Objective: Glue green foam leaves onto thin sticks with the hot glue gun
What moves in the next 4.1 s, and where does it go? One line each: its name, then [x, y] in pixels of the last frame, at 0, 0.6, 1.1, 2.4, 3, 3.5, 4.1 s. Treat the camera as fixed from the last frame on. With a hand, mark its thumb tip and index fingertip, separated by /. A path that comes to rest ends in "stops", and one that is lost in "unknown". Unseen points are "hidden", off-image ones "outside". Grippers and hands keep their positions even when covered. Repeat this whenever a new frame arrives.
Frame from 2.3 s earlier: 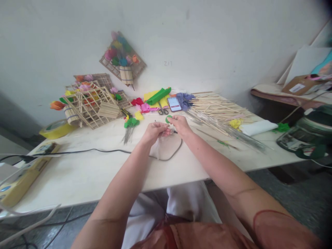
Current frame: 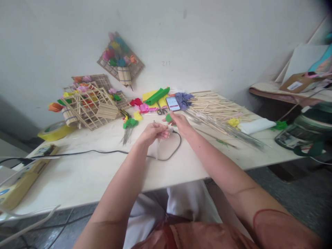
right hand: [169, 112]/[167, 120] [166, 117]/[170, 122] [170, 114]/[169, 118] [168, 117]/[171, 120] stops

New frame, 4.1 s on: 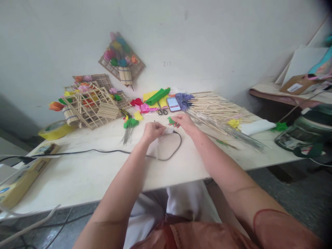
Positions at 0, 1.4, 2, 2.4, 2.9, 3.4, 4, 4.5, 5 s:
green foam leaf: [171, 121] [170, 118] [170, 118] [170, 118] [170, 118] [169, 118] [155, 111] [151, 112] [151, 114]
left hand: [165, 127]/[164, 130] [135, 124]/[135, 124] [150, 122]/[151, 124] [153, 125]/[151, 123] [151, 122]/[152, 125] [158, 118]/[157, 119] [159, 110]/[159, 115] [153, 114]/[152, 115] [152, 114]/[151, 116]
right hand: [169, 118]/[170, 122] [177, 119]/[177, 123] [178, 118]/[178, 126] [175, 122]/[178, 125] [174, 121]/[173, 119] [172, 121]/[172, 120] [161, 115]/[161, 117] [162, 112]/[162, 111] [160, 111]/[163, 111]

